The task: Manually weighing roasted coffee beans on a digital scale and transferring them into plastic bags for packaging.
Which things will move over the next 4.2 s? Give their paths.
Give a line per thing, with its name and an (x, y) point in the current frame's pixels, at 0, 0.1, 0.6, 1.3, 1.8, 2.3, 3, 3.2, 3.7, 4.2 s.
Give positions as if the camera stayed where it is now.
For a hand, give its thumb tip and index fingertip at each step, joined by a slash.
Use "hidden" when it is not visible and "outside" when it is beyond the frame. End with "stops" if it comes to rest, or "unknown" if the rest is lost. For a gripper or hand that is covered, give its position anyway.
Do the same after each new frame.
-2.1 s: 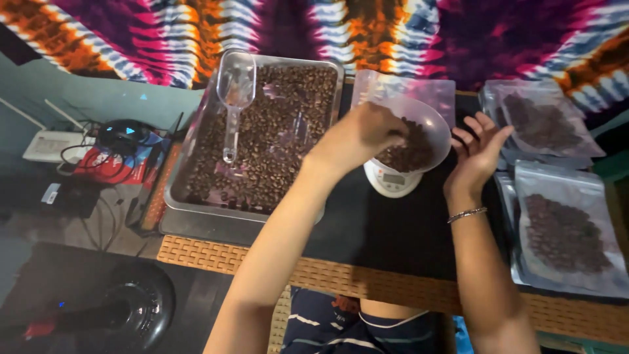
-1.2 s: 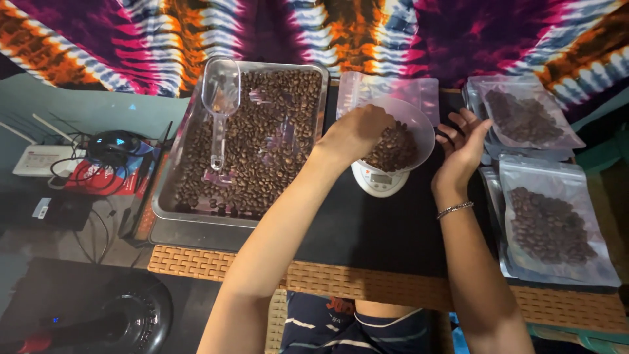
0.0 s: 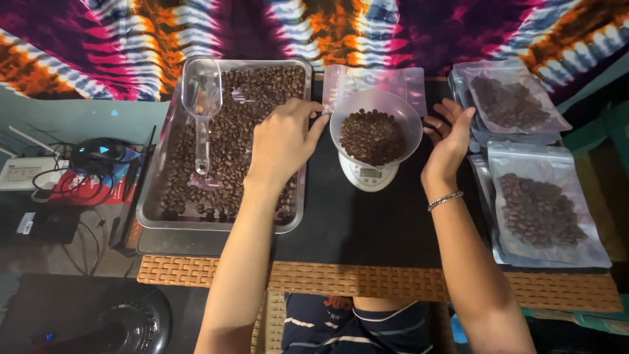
clear and silver zip pouch: (374, 86) (374, 86) (374, 86) (403, 68) (382, 75) (361, 160) (374, 235) (370, 247) (376, 252) (364, 244)
left hand: (326, 119)/(321, 111) (324, 119)/(319, 112) (321, 113)/(315, 107) (320, 111)/(314, 108) (327, 93)/(331, 91) (337, 121)/(347, 121) (374, 193)/(371, 204) (385, 199)/(381, 208) (374, 212)/(373, 218) (377, 203)/(375, 206)
right hand: (473, 112)/(445, 100) (473, 112)/(445, 100) (429, 103)/(443, 94) (447, 88)/(455, 87) (404, 136)/(428, 137) (491, 139)/(449, 110) (385, 178)/(386, 170) (381, 195)/(383, 180) (380, 202)/(378, 191) (380, 207)/(380, 184)

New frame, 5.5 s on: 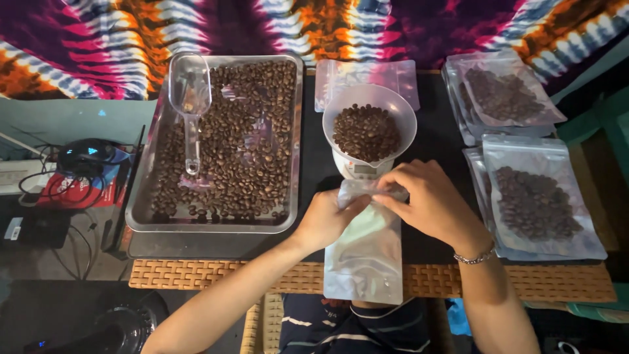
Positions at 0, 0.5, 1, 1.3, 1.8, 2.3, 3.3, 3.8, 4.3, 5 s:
translucent plastic bowl: (370, 125) (370, 125) (370, 125) (370, 125) (370, 125) (369, 124) (373, 115) (378, 110) (382, 112) (385, 117)
clear and silver zip pouch: (365, 242) (370, 247) (368, 256) (368, 254) (359, 251) (366, 239) (367, 223) stops
left hand: (368, 199)/(353, 212) (379, 207)/(366, 213) (387, 213)/(370, 216) (384, 211)/(365, 220) (385, 208)/(385, 193) (377, 194)/(374, 194) (374, 172)/(369, 179) (380, 172)/(379, 177) stops
right hand: (382, 199)/(381, 189) (383, 198)/(382, 200) (373, 205)/(382, 205) (377, 194)/(384, 206) (372, 194)/(386, 213) (408, 111)/(426, 99) (418, 127)/(410, 109) (430, 125)/(425, 102) (435, 125)/(433, 97) (439, 129)/(440, 102)

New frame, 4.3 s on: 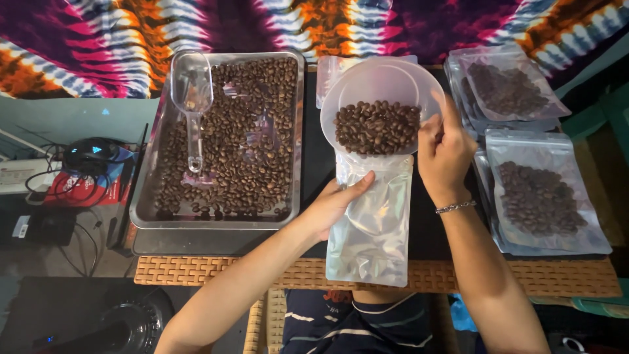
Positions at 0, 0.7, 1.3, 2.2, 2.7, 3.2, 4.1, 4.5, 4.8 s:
translucent plastic bowl: (382, 108) (385, 113) (387, 115) (389, 117) (386, 112) (389, 116) (395, 117) stops
right hand: (436, 120)/(433, 92) (440, 125)/(441, 98) (444, 127)/(448, 104) (447, 126)/(456, 103) (440, 123)/(443, 99) (445, 125)/(455, 103) (452, 126)/(456, 104) stops

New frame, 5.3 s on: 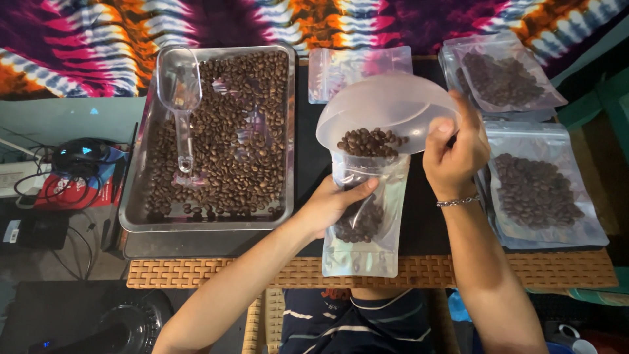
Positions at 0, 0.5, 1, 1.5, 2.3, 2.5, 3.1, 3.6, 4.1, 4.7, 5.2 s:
translucent plastic bowl: (387, 116) (387, 119) (388, 120) (395, 122) (406, 77) (381, 91) (352, 111) stops
clear and silver zip pouch: (366, 213) (365, 214) (367, 216) (368, 212) (367, 213) (369, 213) (358, 192) (373, 136) (282, 82) (315, 102) (346, 158)
left hand: (380, 176)/(379, 173) (381, 173)/(380, 170) (377, 173)/(379, 170) (373, 174)/(375, 167) (373, 175)/(376, 170) (368, 169)/(373, 169) (341, 146)/(350, 152) (374, 137)/(363, 107) (280, 91)/(259, 108) (310, 116)/(307, 110) (345, 163)/(344, 134)
right hand: (451, 122)/(453, 97) (456, 124)/(455, 97) (458, 124)/(459, 97) (468, 135)/(473, 107) (467, 101)/(469, 75) (428, 104)/(424, 92) (427, 93)/(428, 88) (384, 125)/(401, 106) (433, 195)/(425, 169) (420, 291)/(408, 279) (356, 208)/(358, 191)

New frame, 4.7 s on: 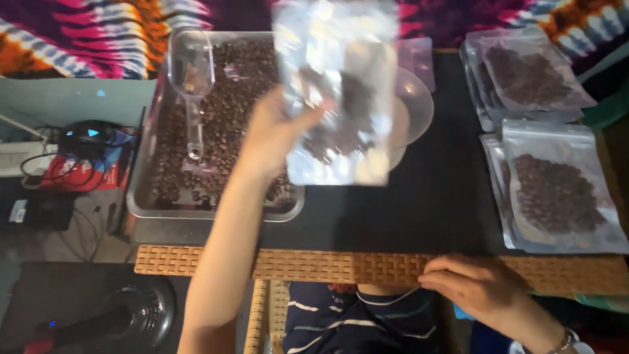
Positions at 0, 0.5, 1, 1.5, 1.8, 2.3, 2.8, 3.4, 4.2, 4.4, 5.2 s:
clear and silver zip pouch: (336, 90) (364, 150) (364, 208) (380, 234) (378, 232) (375, 214) (375, 176) (376, 186) (372, 184) (375, 183) (384, 167)
left hand: (330, 105)/(326, 99) (364, 155)/(363, 125) (376, 187)/(371, 186) (388, 205)/(386, 207) (387, 203)/(392, 199) (372, 185)/(379, 185) (375, 129)/(374, 129) (378, 138)/(371, 145) (362, 141)/(359, 147) (369, 136)/(365, 142) (381, 144)/(378, 140)
right hand: (430, 288)/(418, 276) (368, 202)/(370, 185) (382, 205)/(375, 192) (407, 181)/(404, 174) (401, 188)/(396, 183) (407, 149)/(399, 131) (383, 139)/(402, 120) (377, 137)/(387, 142) (382, 134)/(391, 141) (383, 134)/(391, 138) (428, 124)/(414, 136)

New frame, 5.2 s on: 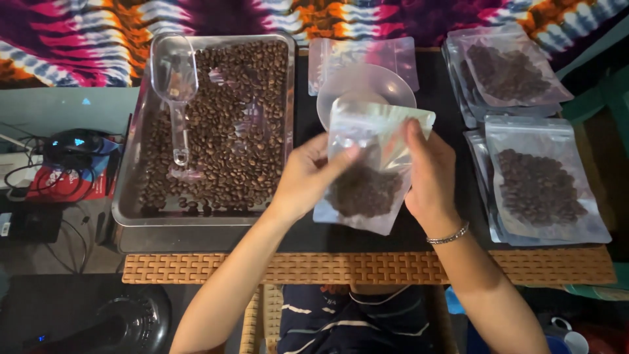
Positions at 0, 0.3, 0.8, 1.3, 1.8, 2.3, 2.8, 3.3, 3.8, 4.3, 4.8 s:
clear and silver zip pouch: (371, 166) (356, 146) (462, 170) (534, 177) (529, 174) stops
left hand: (363, 145)/(361, 140) (344, 135)/(342, 130) (427, 175)/(431, 183) (520, 172)/(506, 162) (515, 168)/(480, 152) (396, 179)/(364, 191) (273, 105)/(258, 84) (267, 72)/(276, 45) (275, 83)/(271, 77) (318, 81)/(312, 74) (319, 72)/(309, 45)
right hand: (410, 123)/(397, 135) (364, 148)/(369, 134) (504, 178)/(554, 126) (573, 159)/(578, 135) (577, 150)/(599, 126) (408, 133)/(404, 120) (441, 102)/(432, 81) (459, 102)/(462, 80) (451, 76)/(459, 67) (404, 76)/(420, 72) (405, 75)/(413, 72)

